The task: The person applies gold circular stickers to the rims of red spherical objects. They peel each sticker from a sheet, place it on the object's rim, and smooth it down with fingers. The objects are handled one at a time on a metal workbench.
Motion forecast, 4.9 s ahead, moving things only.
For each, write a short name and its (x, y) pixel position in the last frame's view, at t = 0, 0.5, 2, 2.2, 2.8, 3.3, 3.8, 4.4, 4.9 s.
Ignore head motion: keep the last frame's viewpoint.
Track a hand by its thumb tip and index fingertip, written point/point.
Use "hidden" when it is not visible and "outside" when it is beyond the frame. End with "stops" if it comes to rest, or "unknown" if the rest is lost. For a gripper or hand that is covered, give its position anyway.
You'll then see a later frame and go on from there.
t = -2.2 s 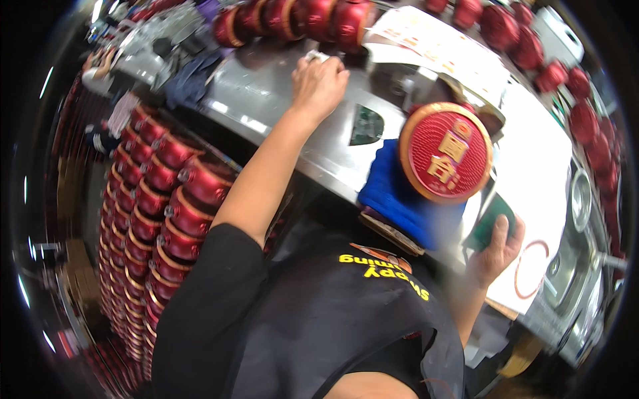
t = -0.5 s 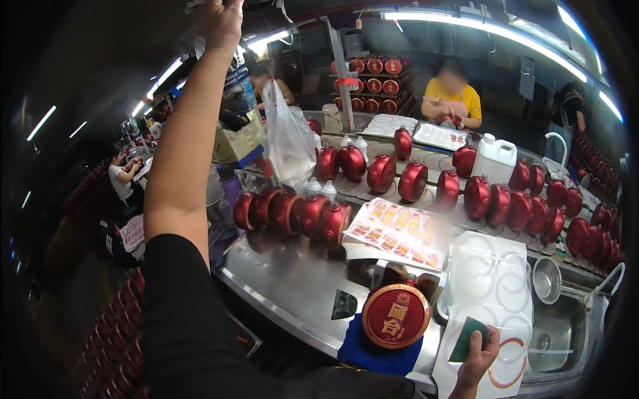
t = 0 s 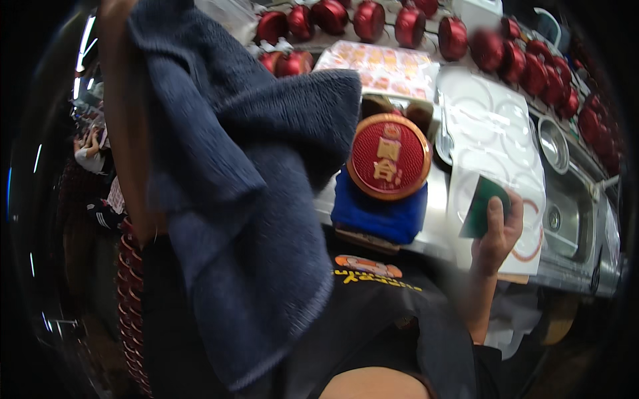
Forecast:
round red bottle with gold rim and lettering: (388, 157) (388, 157) (388, 157) (388, 157) (388, 157) (393, 159) (244, 110) (201, 126) (205, 122)
dark gray-blue towel: (245, 175) (361, 218) (358, 218) (361, 226) (366, 224) (331, 195) stops
green scraper card: (485, 207) (473, 203) (467, 203) (464, 202) (459, 201) (467, 203) (494, 199) hidden hidden
left hand: outside (391, 161)/(400, 147) (393, 149)/(398, 132) (391, 182)/(400, 170) (376, 190)/(379, 178) (383, 138)/(375, 133) (233, 115)/(222, 107) (203, 127)/(181, 134) (205, 107)/(178, 104)
right hand: (490, 201)/(494, 192) (481, 197)/(482, 189) (472, 194)/(473, 188) (468, 193)/(469, 186) (464, 191)/(465, 186) (477, 194)/(478, 187) (509, 190)/(506, 181) (471, 31)/(479, 23) (491, 34)/(496, 33)

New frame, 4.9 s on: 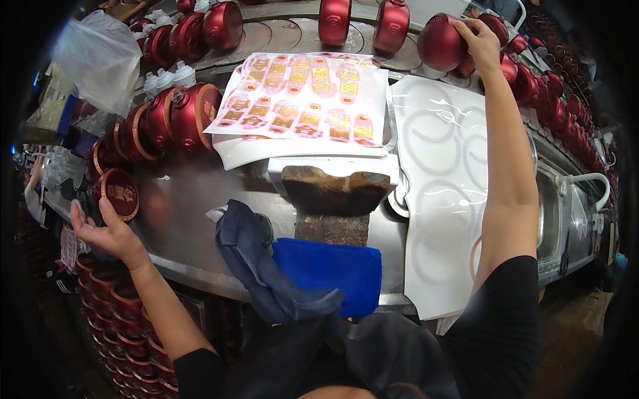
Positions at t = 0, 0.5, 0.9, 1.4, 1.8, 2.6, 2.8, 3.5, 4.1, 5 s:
round red embossed bottle: (443, 43) (379, 248) (322, 229) (351, 231) (337, 237) (334, 239) (334, 238) (332, 250) stops
green scraper card: hidden hidden hidden (435, 222) hidden hidden hidden (377, 222) (378, 220) hidden
left hand: (105, 197)/(78, 203) (332, 266)/(360, 200) (341, 256)/(281, 205) (344, 272)/(380, 257) (339, 300)/(354, 256) (306, 242)/(290, 192) (301, 236)/(292, 191) (339, 269)/(279, 209) (334, 268)/(281, 202) (332, 242)/(297, 187)
right hand: (457, 22)/(461, 20) (452, 176)/(419, 143) (356, 267)/(369, 213) (433, 211)/(415, 182) (397, 93)/(393, 93) (457, 129)/(463, 130) (465, 138)/(469, 136) (352, 215)/(359, 211) (350, 211)/(357, 209) (343, 254)/(387, 197)

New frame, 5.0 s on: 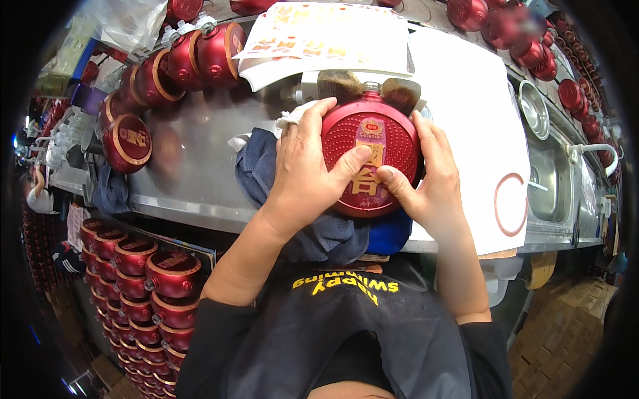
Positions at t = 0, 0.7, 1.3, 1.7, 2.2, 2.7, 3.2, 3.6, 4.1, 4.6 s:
green scraper card: hidden (424, 173) hidden hidden hidden (393, 112) (435, 163) (373, 97) (396, 195) hidden
left hand: (366, 153)/(328, 102) (361, 156)/(323, 103) (365, 184)/(317, 107) (351, 165)/(318, 111) (367, 182)/(312, 103) (365, 228)/(354, 159) (368, 227)/(394, 207) (352, 210)/(304, 143) (328, 221)/(292, 157) (283, 191)/(275, 166)
right hand: (376, 170)/(417, 113) (380, 177)/(417, 122) (376, 184)/(421, 117) (370, 190)/(421, 120) (376, 191)/(422, 120) (388, 113)/(392, 96) (420, 163)/(427, 153) (354, 116)/(359, 103) (402, 209)/(397, 195) (524, 216)/(525, 203)

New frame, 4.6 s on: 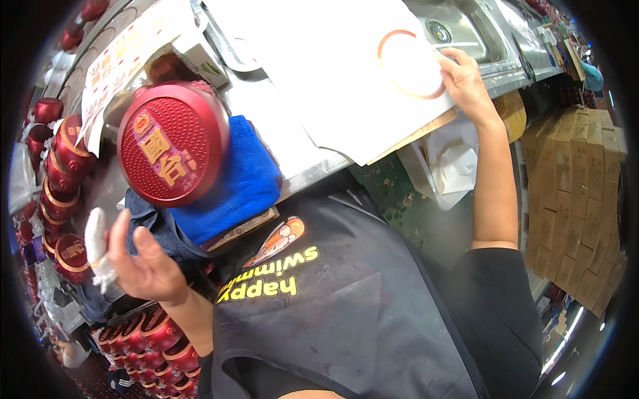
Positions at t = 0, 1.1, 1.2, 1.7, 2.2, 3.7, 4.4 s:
green scraper card: hidden hidden (343, 29) hidden hidden (183, 67) (195, 75)
gold ring sticker: (411, 65) (349, 61) (349, 62) (331, 39) outside (144, 144) (141, 146)
left hand: (133, 226)/(119, 212) (162, 221)/(155, 206) (158, 218)/(152, 203) (162, 210)/(159, 198) (126, 194)/(121, 177) (136, 118)/(131, 132) (136, 108)/(125, 117)
right hand: (443, 70)/(434, 56) (345, 42)/(317, 39) (344, 42)/(320, 43) (299, 14)/(303, 5) outside (186, 114)/(150, 98) (195, 114)/(160, 95)

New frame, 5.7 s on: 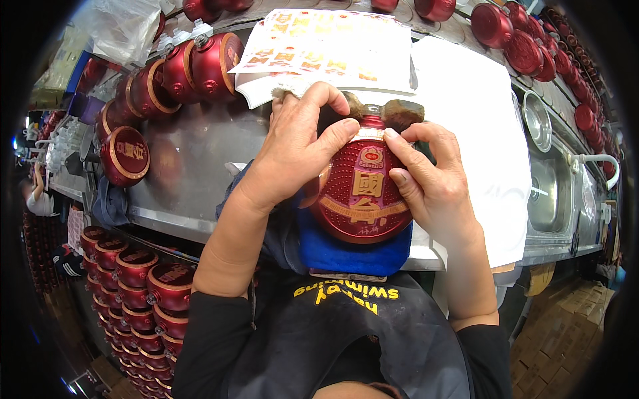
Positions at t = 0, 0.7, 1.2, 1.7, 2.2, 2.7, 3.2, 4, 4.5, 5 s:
green scraper card: (423, 151) (414, 143) (414, 142) (414, 139) (406, 138) (405, 138) (405, 137) (407, 138) (423, 146) (437, 153)
left hand: (354, 129)/(341, 109) (334, 153)/(312, 156) (318, 180)/(308, 156) (317, 194)/(310, 206) (321, 203)/(310, 208) (328, 202)/(307, 183) (317, 165)/(310, 155) (322, 193)/(314, 149) (347, 223)/(332, 142) (340, 184)/(341, 130)
right hand: (392, 170)/(391, 136) (385, 169)/(376, 132) (387, 166)/(376, 132) (386, 168)/(373, 129) (380, 165)/(363, 130) (381, 163)/(362, 126) (381, 164)/(364, 130) (381, 162)/(363, 126) (422, 162)/(422, 125) (417, 172)/(420, 144)

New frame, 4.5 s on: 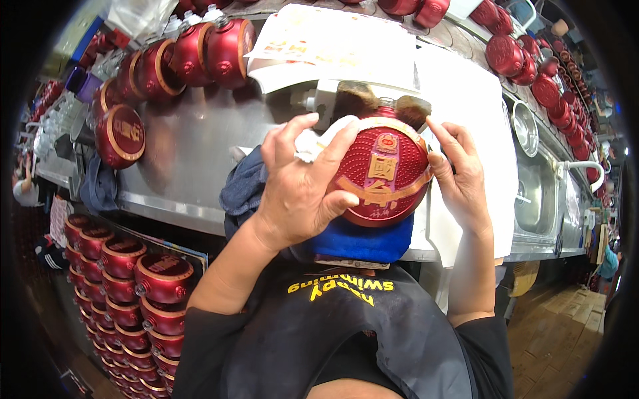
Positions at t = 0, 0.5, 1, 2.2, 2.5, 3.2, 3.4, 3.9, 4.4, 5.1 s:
green scraper card: (430, 138) (441, 146) (422, 131) (447, 169) (445, 166) (445, 172) (452, 174) (443, 167) (446, 177) (437, 198)
gold ring sticker: (381, 160) (383, 160) (377, 160) (386, 164) (385, 164) (385, 166) (385, 167) (384, 165) (382, 165) (384, 174)
left hand: (363, 204)/(347, 129) (360, 164)/(357, 118) (358, 171)/(351, 124) (394, 172)/(399, 126) (393, 172)/(396, 127) (386, 177)/(394, 131) (400, 189)/(414, 144) (405, 188)/(405, 143) (386, 195)/(387, 186) (396, 206)/(394, 175)
right hand: (426, 154)/(427, 121) (423, 161)/(425, 138) (389, 158)/(392, 131) (422, 176)/(428, 170) (424, 187)/(424, 181) (431, 187)/(422, 162) (438, 189)/(430, 168) (432, 184)/(422, 153) (428, 188)/(423, 162) (420, 208)/(416, 183)

